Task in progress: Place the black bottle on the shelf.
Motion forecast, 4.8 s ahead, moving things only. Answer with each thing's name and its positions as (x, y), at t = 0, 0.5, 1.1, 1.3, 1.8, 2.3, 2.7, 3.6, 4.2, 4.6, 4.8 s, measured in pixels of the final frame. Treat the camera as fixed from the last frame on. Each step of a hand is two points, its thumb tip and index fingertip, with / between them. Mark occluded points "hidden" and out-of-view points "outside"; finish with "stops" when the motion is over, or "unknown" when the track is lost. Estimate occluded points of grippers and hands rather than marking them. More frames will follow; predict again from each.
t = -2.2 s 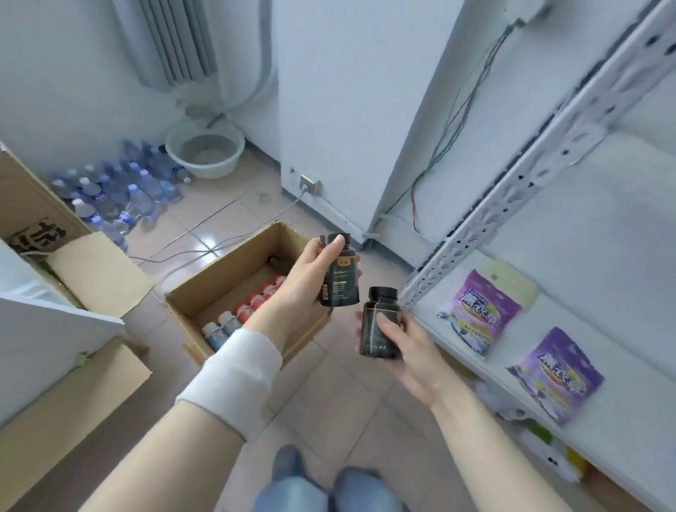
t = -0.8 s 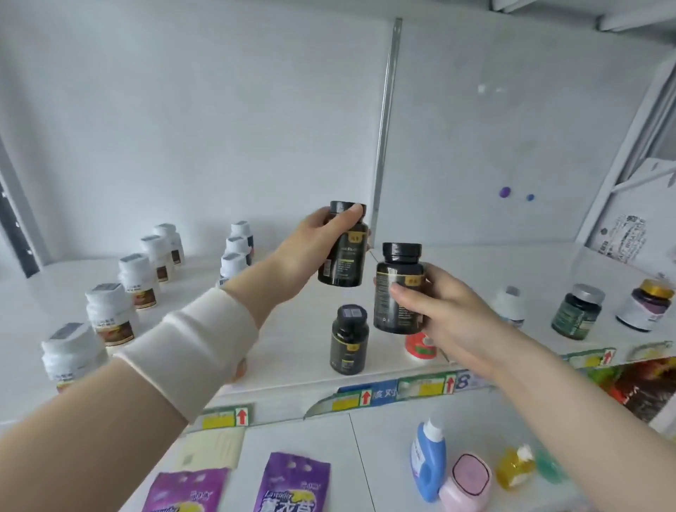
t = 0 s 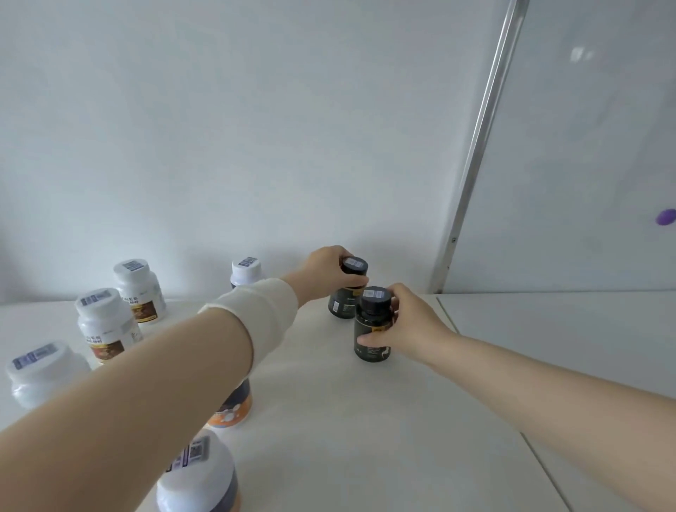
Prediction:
black bottle with gold label: (373, 324) (364, 319) (365, 307) stops
left hand: (367, 278)/(355, 264) (369, 275)/(356, 259) (304, 297)/(309, 247) (182, 418)/(193, 333) unknown
right hand: (354, 337)/(372, 298) (347, 338)/(365, 298) (381, 342)/(392, 282) (320, 442)/(340, 354) unknown

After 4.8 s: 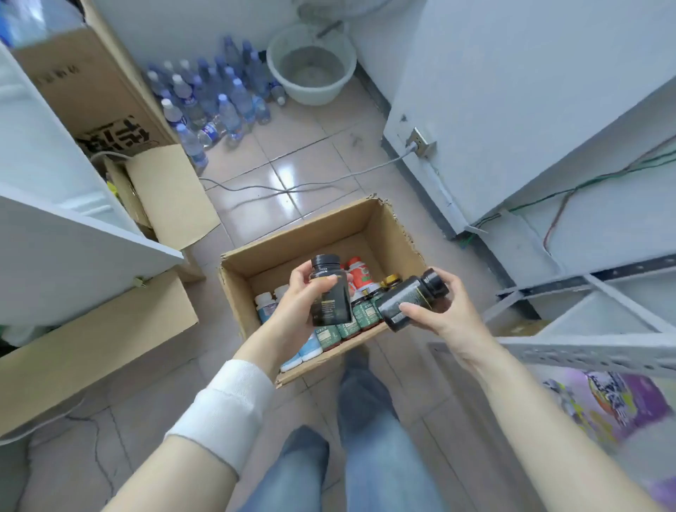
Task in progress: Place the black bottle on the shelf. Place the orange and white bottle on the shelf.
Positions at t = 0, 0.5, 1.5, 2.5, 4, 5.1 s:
black bottle with gold label: (330, 290) (508, 496) hidden hidden hidden hidden
black bottle with gold label: (412, 300) outside hidden hidden hidden hidden
left hand: (336, 279)/(326, 264) outside/(560, 488) unknown
right hand: (397, 309)/(422, 273) outside unknown

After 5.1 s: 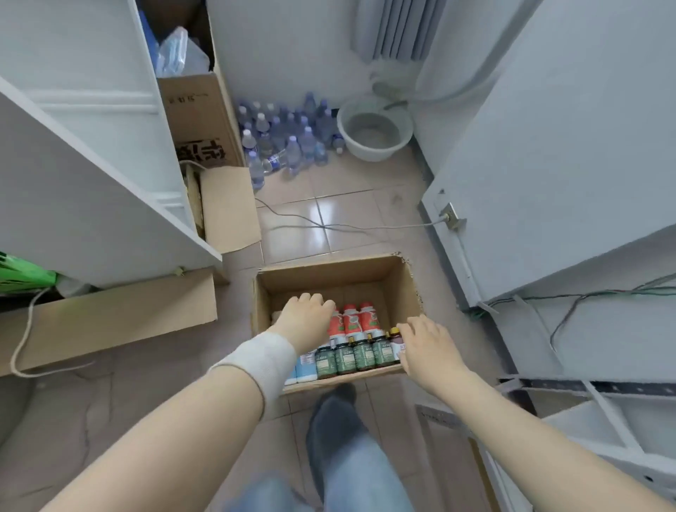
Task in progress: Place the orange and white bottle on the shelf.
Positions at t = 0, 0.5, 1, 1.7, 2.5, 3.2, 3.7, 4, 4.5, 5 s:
orange and white bottle: (352, 322) (352, 322) (353, 319) (359, 284) hidden hidden hidden hidden hidden hidden
orange and white bottle: (370, 321) (370, 321) (371, 318) (406, 315) hidden hidden hidden hidden hidden hidden
left hand: (327, 324)/(330, 304) (349, 307)/(346, 295) (357, 305)/(348, 301) (355, 268)/(351, 264) unknown
right hand: (398, 347)/(399, 321) (370, 319)/(383, 311) (366, 323)/(372, 320) (389, 318)/(409, 309) unknown

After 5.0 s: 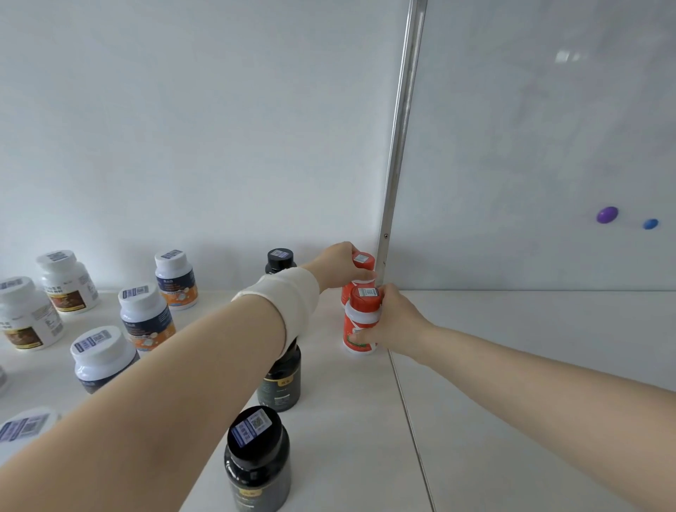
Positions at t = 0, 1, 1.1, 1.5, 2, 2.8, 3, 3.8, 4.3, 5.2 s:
left hand: (373, 275)/(358, 260) (253, 313)/(262, 263) (172, 359)/(193, 289) unknown
right hand: (345, 336)/(366, 290) (376, 373)/(381, 287) (325, 424)/(338, 315) unknown

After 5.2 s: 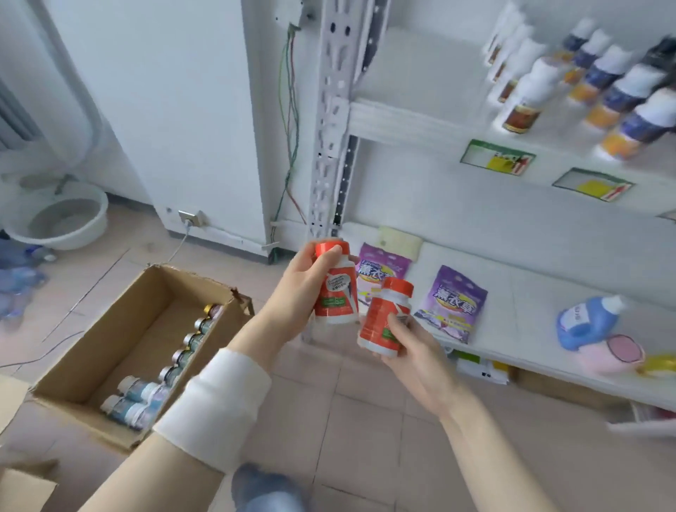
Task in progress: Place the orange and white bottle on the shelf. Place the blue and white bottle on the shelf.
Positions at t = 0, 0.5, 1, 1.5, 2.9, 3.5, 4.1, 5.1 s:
orange and white bottle: (335, 282) outside outside outside outside hidden hidden hidden
orange and white bottle: (386, 316) outside outside outside outside outside stops
left hand: (337, 248)/(342, 246) outside outside outside outside outside (423, 105)/(413, 40) (125, 396)/(110, 393)
right hand: (386, 317)/(370, 302) outside outside outside outside outside (487, 104)/(474, 43) (156, 367)/(155, 353)

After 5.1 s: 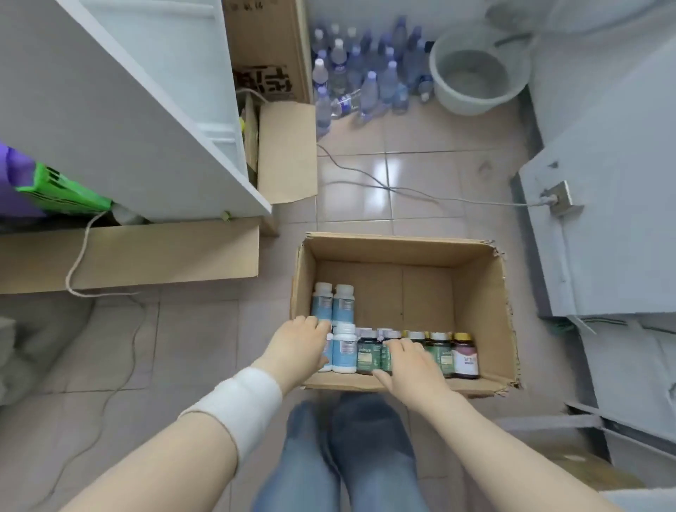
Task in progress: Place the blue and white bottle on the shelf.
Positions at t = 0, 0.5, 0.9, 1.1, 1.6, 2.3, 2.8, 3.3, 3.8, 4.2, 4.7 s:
blue and white bottle: (326, 354) (326, 354) (321, 338) (329, 322) (429, 284) hidden hidden hidden hidden hidden hidden
blue and white bottle: (344, 348) (344, 348) (345, 344) (352, 334) (500, 352) hidden hidden hidden hidden hidden hidden
left hand: (327, 354)/(325, 326) (329, 341)/(324, 320) (329, 342)/(326, 310) (337, 327)/(328, 296) (431, 273)/(431, 236) unknown
right hand: (370, 364)/(384, 337) (335, 349)/(347, 320) (337, 349)/(347, 318) (344, 344)/(353, 310) (485, 343)/(520, 323) unknown

